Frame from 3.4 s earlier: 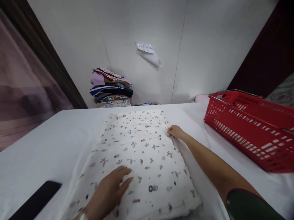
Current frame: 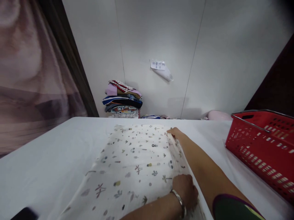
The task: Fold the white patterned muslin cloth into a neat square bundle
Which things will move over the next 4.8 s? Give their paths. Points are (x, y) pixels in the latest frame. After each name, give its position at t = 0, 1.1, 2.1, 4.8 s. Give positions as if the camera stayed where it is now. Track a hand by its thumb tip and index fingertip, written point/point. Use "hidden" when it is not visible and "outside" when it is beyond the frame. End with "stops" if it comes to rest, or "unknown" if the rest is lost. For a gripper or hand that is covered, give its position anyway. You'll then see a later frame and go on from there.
white patterned muslin cloth: (140, 168) (141, 169) (135, 186) (141, 178)
left hand: (193, 187)/(190, 186) (200, 191)/(194, 189) outside unknown
right hand: (168, 129)/(169, 130) (172, 131)/(173, 128) outside/(177, 193) (184, 155)/(185, 157)

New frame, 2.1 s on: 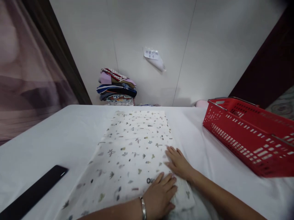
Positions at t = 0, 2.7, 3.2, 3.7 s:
right hand: (167, 164)/(165, 152) (171, 131)/(172, 132) (167, 126)/(169, 127) (169, 125)/(169, 126)

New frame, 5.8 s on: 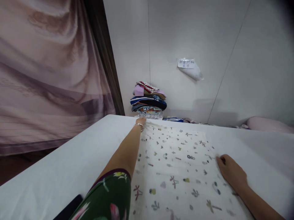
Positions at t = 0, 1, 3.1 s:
white patterned muslin cloth: (175, 170) (174, 199) (203, 53)
right hand: (217, 158)/(220, 163) outside outside

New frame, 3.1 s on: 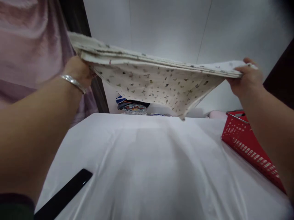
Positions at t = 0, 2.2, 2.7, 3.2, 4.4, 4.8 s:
white patterned muslin cloth: (158, 76) (147, 164) (152, 162) (150, 158) (153, 155) (153, 156)
right hand: (239, 69)/(246, 56) (221, 205)/(215, 192) (191, 133)/(190, 134) (184, 127)/(185, 129) (188, 127)/(188, 129) (189, 128)/(188, 129)

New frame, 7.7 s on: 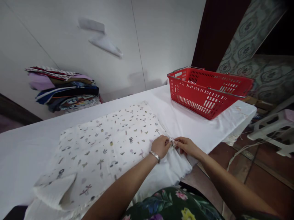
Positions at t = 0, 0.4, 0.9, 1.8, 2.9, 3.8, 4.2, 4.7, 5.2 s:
white patterned muslin cloth: (106, 148) (107, 148) (110, 149) (112, 140) (112, 143) (117, 150) (108, 159) (102, 160) (96, 163)
left hand: (171, 143)/(169, 143) (173, 143)/(174, 144) (172, 147)/(175, 149) (156, 128)/(159, 127) (167, 141)/(163, 132) (117, 191)/(110, 176) outside outside outside
right hand: (175, 143)/(174, 143) (176, 143)/(177, 141) (175, 144)/(175, 141) (177, 147)/(176, 145) (177, 145)/(175, 144) (161, 136)/(158, 131) unknown

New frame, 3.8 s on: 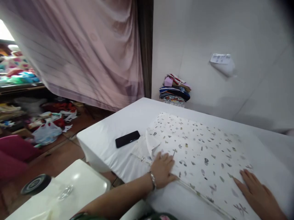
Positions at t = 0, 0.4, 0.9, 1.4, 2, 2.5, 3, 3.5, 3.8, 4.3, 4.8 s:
white patterned muslin cloth: (195, 153) (188, 152) (185, 149) (181, 147) (177, 144) (177, 144) (178, 144) stops
left hand: (179, 181)/(177, 164) (142, 159)/(142, 154) (132, 148)/(131, 150) (132, 149)/(131, 152) (134, 150)/(131, 153) (133, 149)/(134, 151) (136, 152)/(133, 153) (134, 151)/(133, 151) (135, 152)/(133, 153) (134, 146)/(133, 145) (137, 148)/(135, 143)

